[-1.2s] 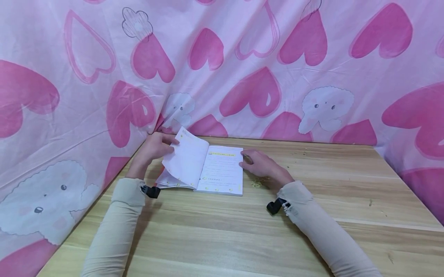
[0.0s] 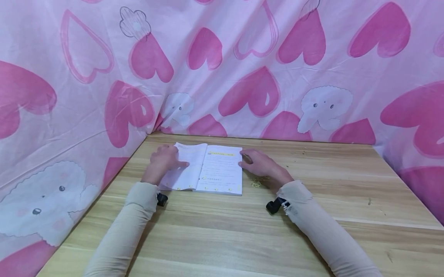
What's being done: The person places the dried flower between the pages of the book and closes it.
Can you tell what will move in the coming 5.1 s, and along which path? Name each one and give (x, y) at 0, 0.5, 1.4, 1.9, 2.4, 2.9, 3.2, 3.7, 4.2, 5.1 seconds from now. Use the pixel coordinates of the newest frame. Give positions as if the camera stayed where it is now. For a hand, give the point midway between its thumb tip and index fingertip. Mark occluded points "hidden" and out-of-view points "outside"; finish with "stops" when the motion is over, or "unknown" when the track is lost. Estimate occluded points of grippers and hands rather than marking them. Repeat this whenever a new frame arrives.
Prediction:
bushy yellow dried flower sprig: (257, 184) (257, 184) (257, 184) (257, 184) (257, 182) (256, 182) (255, 181) (253, 174) (246, 167) (219, 164)
left hand: (181, 161) (192, 161) (195, 159) (195, 159) (195, 159) (195, 159) (195, 159) (195, 159) (201, 159) (202, 160)
right hand: (240, 158) (243, 157) (264, 178) (270, 189) (270, 186) (270, 184) (271, 183) (267, 176) (257, 174) (231, 168)

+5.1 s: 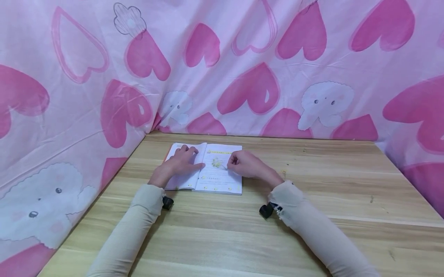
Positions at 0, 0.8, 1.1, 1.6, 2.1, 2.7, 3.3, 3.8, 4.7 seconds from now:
left hand: (201, 159) (200, 159) (200, 158) (214, 158) (243, 185) (242, 181) (231, 173) (227, 155) (210, 146)
right hand: (230, 167) (237, 158) (238, 157) (237, 158) (238, 158) (239, 156) (243, 151) (238, 155) (238, 156)

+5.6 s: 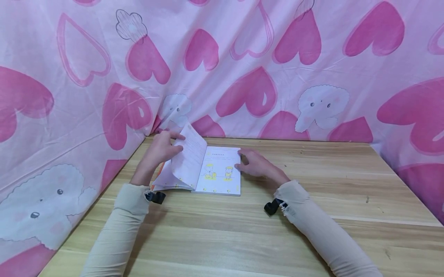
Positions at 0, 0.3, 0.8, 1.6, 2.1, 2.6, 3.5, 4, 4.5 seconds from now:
thin long-stemmed dried flower: hidden hidden hidden hidden hidden hidden (281, 184) (282, 184) (278, 174)
left hand: (181, 143) (176, 150) (179, 163) (189, 159) (202, 172) (201, 170) (201, 166) stops
right hand: (236, 159) (237, 159) (237, 159) (237, 159) (237, 158) (243, 152) (274, 166) (283, 180) (285, 179)

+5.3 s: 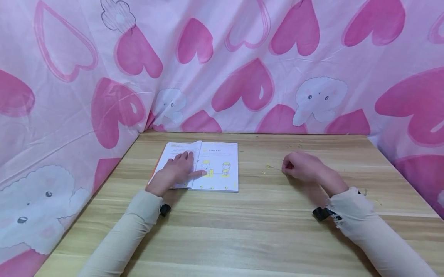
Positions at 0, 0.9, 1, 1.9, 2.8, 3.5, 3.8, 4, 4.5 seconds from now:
thin long-stemmed dried flower: (273, 168) (271, 167) (272, 167) (243, 163) (240, 166) (237, 160) (230, 156) (224, 155) (213, 157)
right hand: (288, 173) (287, 171) (287, 169) (256, 166) (251, 172) (249, 164) (240, 161) (232, 160) (221, 163)

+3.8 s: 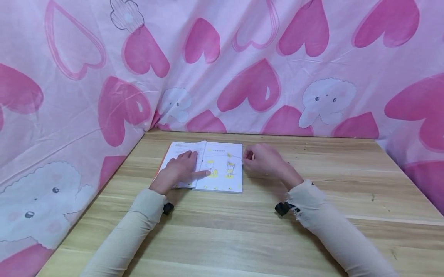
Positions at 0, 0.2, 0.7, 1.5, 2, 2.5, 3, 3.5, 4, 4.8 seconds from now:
paperback book with orange cover: (202, 165) (202, 165) (202, 165) (202, 165) (202, 166) (203, 165) (203, 165) (203, 164) (208, 163) (218, 166)
thin long-stemmed dried flower: (235, 157) (228, 155) (217, 157) (222, 163) stops
right hand: (245, 162) (237, 161) (225, 163) (237, 154) stops

